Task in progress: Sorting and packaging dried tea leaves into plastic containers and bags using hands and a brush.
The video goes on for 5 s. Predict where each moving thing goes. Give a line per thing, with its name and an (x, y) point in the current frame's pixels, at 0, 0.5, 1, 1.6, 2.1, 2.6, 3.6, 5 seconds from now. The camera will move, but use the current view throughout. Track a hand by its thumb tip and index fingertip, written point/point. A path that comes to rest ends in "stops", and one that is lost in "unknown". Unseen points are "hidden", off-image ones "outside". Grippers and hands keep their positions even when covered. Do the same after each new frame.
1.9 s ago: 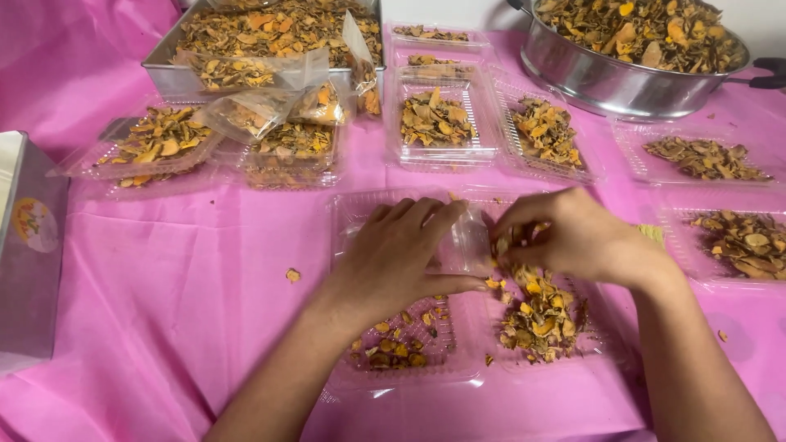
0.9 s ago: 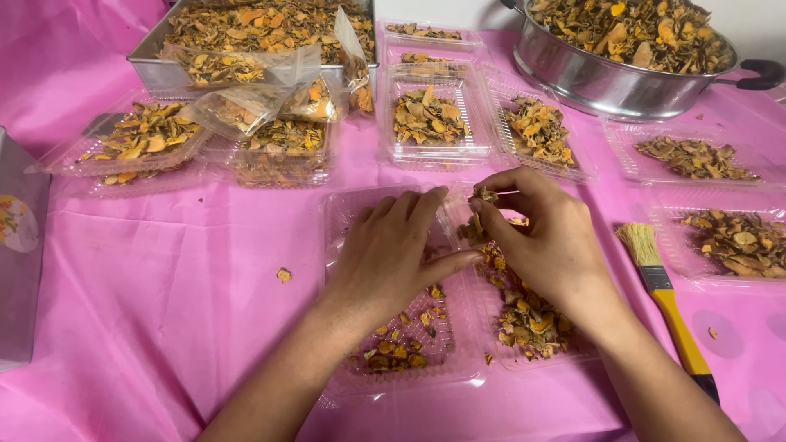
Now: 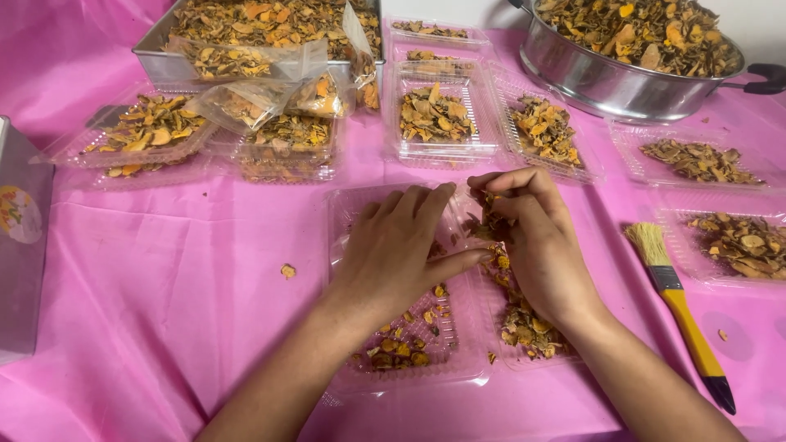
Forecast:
small clear zip bag: (452, 223) (464, 242) (407, 173) (440, 253) (445, 254) (444, 263) (484, 249) (481, 265)
handful of dried orange-brown tea pieces: (491, 216) (488, 243) (535, 299) (535, 299) (527, 301) (525, 294) (529, 221) (517, 239)
left hand: (485, 256)/(450, 184) (497, 284)/(469, 196) (444, 193)/(412, 123) (430, 286)/(476, 215) (433, 278)/(474, 214) (442, 295)/(479, 218) (499, 286)/(483, 201) (500, 294)/(503, 213)
right hand: (508, 203)/(494, 190) (542, 184)/(492, 158) (613, 148)/(596, 119) (551, 246)/(516, 206) (535, 351)/(488, 235) (531, 315)/(496, 275) (522, 217)/(535, 187) (529, 213)/(528, 216)

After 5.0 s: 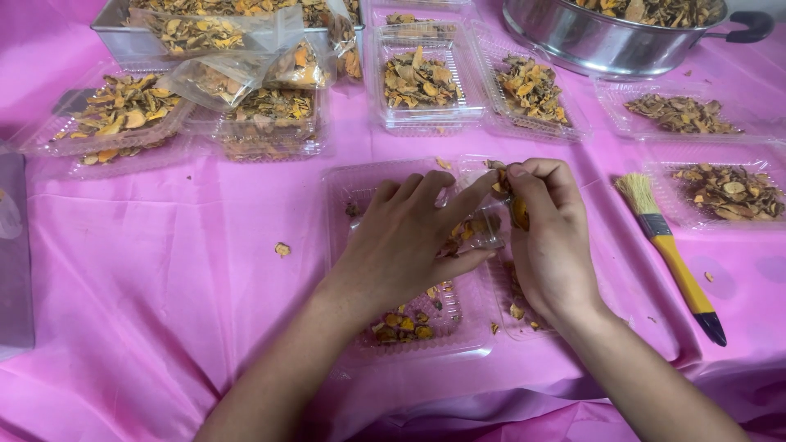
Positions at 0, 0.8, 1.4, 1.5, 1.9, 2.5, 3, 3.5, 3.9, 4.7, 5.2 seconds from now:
small clear zip bag: (474, 226) (481, 221) (479, 224) (481, 224) (482, 222) (483, 224) (481, 224) (470, 225) (490, 218) (486, 209) (430, 159)
left hand: (494, 253)/(493, 173) (497, 257)/(498, 175) (492, 258)/(488, 175) (495, 258)/(490, 173) (493, 259)/(490, 172) (492, 258)/(488, 173) (498, 261)/(481, 168) (497, 271)/(479, 148) (502, 263)/(494, 151) (501, 258)/(483, 143) (469, 190)/(408, 81)
right hand: (519, 172)/(518, 175) (532, 180)/(515, 145) (547, 175)/(511, 135) (555, 171)/(519, 133) (532, 178)/(519, 156) (520, 188)/(524, 170) (551, 204)/(531, 197) (507, 241)/(494, 234) (553, 194)/(535, 196) (657, 185)/(593, 166) (578, 297)/(545, 243)

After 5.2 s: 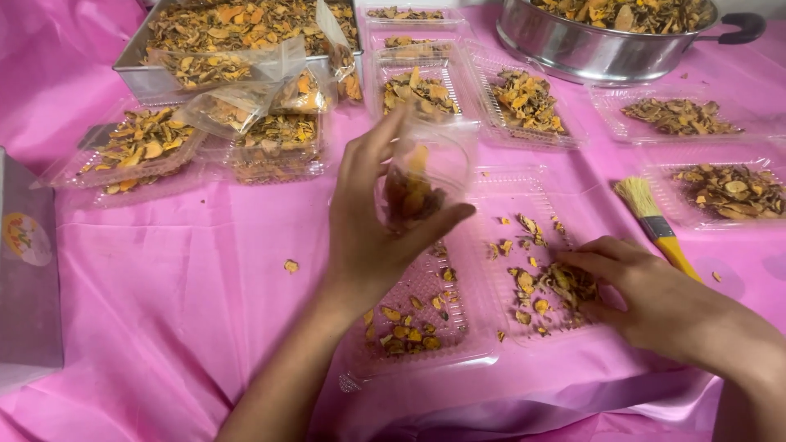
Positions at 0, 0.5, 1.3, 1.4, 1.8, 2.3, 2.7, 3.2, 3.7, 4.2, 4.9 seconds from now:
small clear zip bag: (424, 178) (439, 193) (447, 206) (449, 207) (450, 209) (451, 210) (451, 216) (452, 219) (451, 222) (446, 216) (430, 207)
left hand: (462, 206)/(399, 106) (479, 230)/(434, 125) (488, 242)/(450, 138) (488, 242)/(452, 141) (491, 244)/(456, 144) (490, 246)/(457, 146) (486, 249)/(459, 151) (487, 254)/(463, 154) (491, 264)/(468, 160) (485, 257)/(462, 150) (473, 251)/(449, 144)
right hand: (583, 305)/(547, 251) (549, 245)/(528, 215) (502, 308)/(503, 286) (501, 306)/(506, 288) (518, 263)/(513, 254) (499, 276)/(515, 268) (517, 267)/(525, 264) (543, 237)/(550, 244) (535, 246)/(535, 232) (517, 273)/(518, 241) (497, 289)/(507, 252)

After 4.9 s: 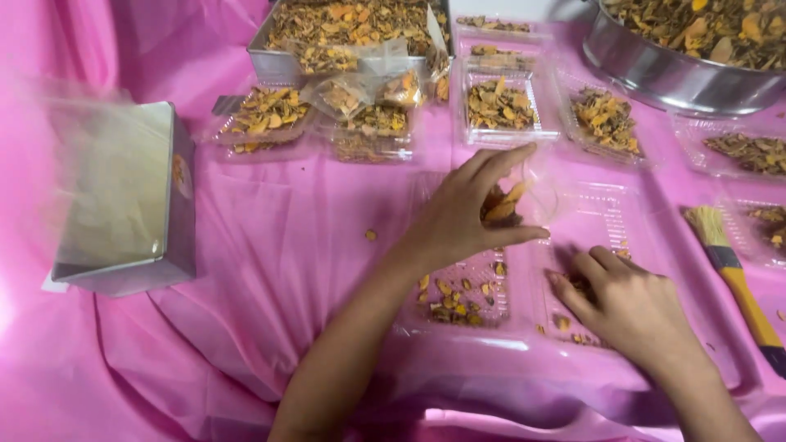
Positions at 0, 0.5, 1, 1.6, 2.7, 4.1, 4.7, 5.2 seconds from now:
small clear zip bag: (511, 200) (528, 207) (529, 215) (533, 213) (532, 214) (536, 210) stops
left hand: (546, 241)/(535, 150) (556, 248)/(548, 153) (557, 254)/(550, 165) (560, 247)/(552, 158) (556, 247)/(552, 158) (557, 247)/(549, 156) (554, 243)/(541, 153) (561, 245)/(541, 151)
right hand: (552, 287)/(566, 257) (572, 276)/(572, 259) (753, 124)/(710, 180) (630, 74)/(613, 128) (614, 99)/(596, 126) (594, 110)/(553, 117) (616, 123)/(554, 119) unknown

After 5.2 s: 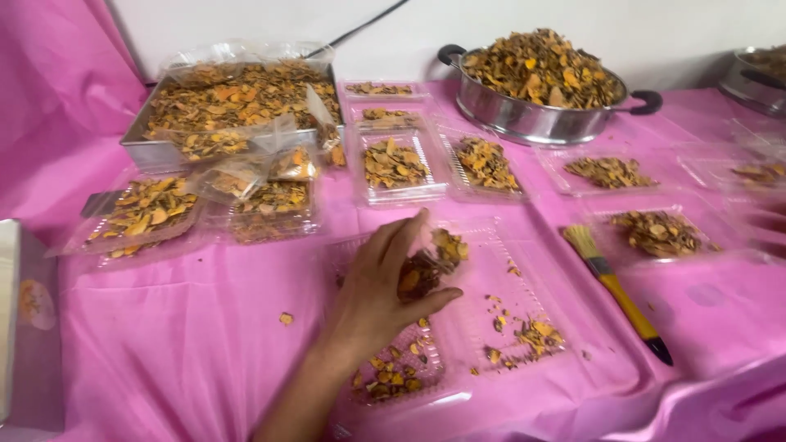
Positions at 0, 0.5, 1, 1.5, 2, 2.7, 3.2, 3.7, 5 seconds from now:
small clear zip bag: (430, 262) (430, 266) (398, 252) (400, 235) (404, 249) (413, 255) (408, 258) (409, 264) (407, 292)
left hand: (458, 297)/(423, 212) (455, 300)/(428, 214) (421, 270)/(372, 186) (426, 268)/(381, 186) (433, 281)/(398, 200) (443, 289)/(406, 200) (439, 284)/(404, 201) (438, 282)/(406, 203) (397, 248)/(401, 242)

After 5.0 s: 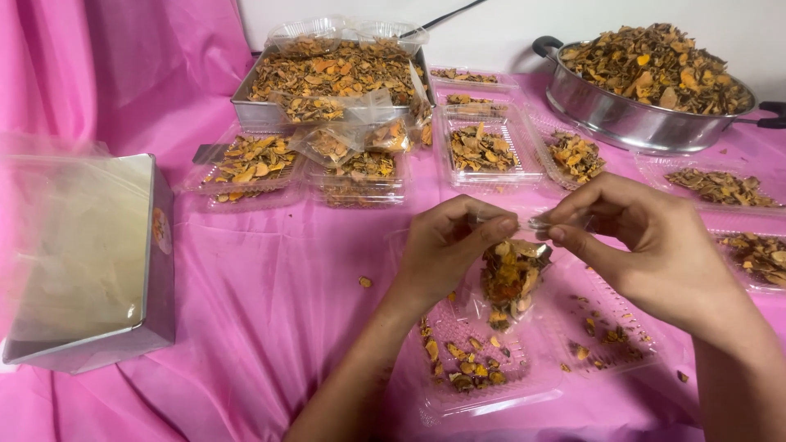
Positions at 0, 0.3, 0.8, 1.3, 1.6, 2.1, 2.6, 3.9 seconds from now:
small clear zip bag: (511, 270) (500, 272) (514, 263) (506, 272) (502, 255) (498, 262) (499, 266) (481, 39)
left hand: (508, 224)/(509, 220) (508, 225)/(504, 226) (494, 212)/(498, 212) (498, 221)/(489, 231) (486, 210)/(480, 222) (494, 228)/(501, 227) (507, 228)/(500, 227) (466, 204)/(480, 211)
right hand: (555, 235)/(553, 225) (534, 244)/(529, 238) (539, 232)/(538, 228) (532, 236)/(520, 234) (550, 230)/(555, 232) (530, 250)/(525, 244) (527, 246)/(531, 246) (560, 15)/(562, 26)

